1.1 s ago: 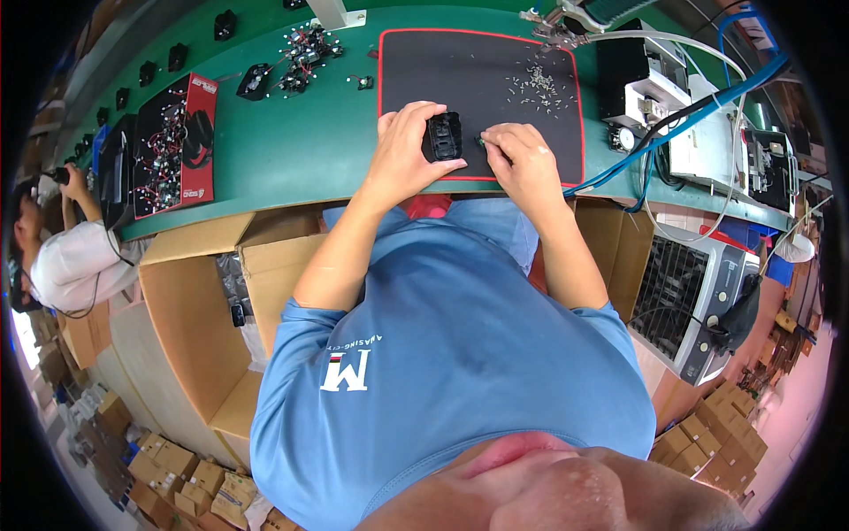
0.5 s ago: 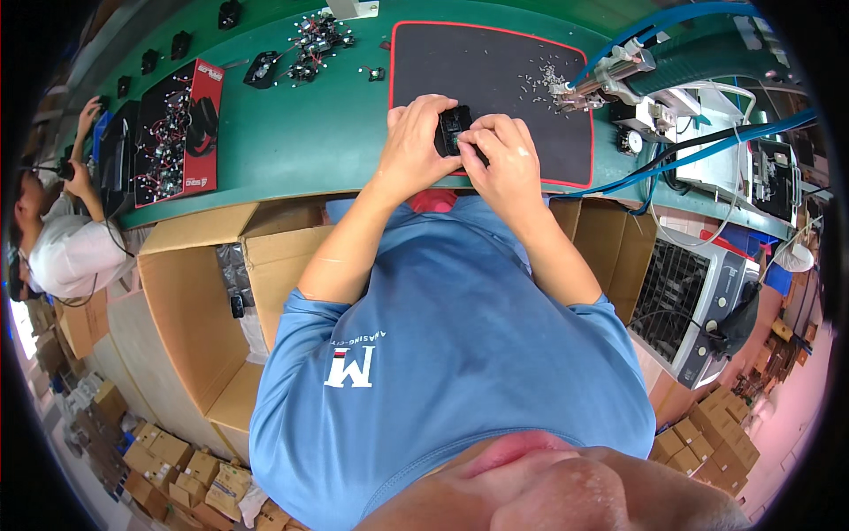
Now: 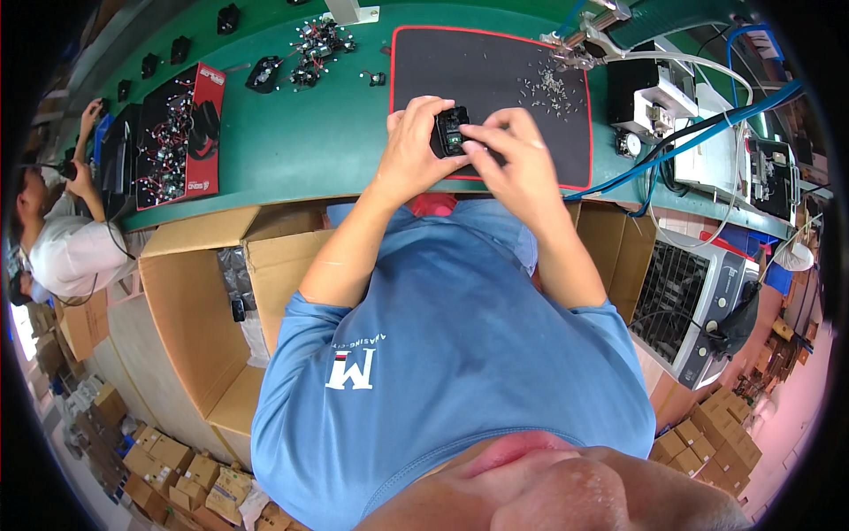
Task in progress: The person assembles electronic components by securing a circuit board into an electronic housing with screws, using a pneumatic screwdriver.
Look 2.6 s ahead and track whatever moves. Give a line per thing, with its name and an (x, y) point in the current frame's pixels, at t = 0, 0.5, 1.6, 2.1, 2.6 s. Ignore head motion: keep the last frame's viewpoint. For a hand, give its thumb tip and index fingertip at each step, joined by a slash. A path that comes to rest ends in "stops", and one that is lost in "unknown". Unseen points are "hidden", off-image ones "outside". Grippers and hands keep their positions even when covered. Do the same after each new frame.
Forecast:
green pneumatic screwdriver: (637, 21) (619, 13) (570, 65) (576, 60) (561, 53)
left hand: (463, 155)/(451, 102) (468, 162)/(455, 120) (472, 162)/(456, 138) (474, 163)/(457, 137) (476, 167)/(460, 121)
right hand: (470, 150)/(468, 136) outside (620, 95)/(526, 33) (661, 86)/(542, 14) (618, 90)/(524, 29)

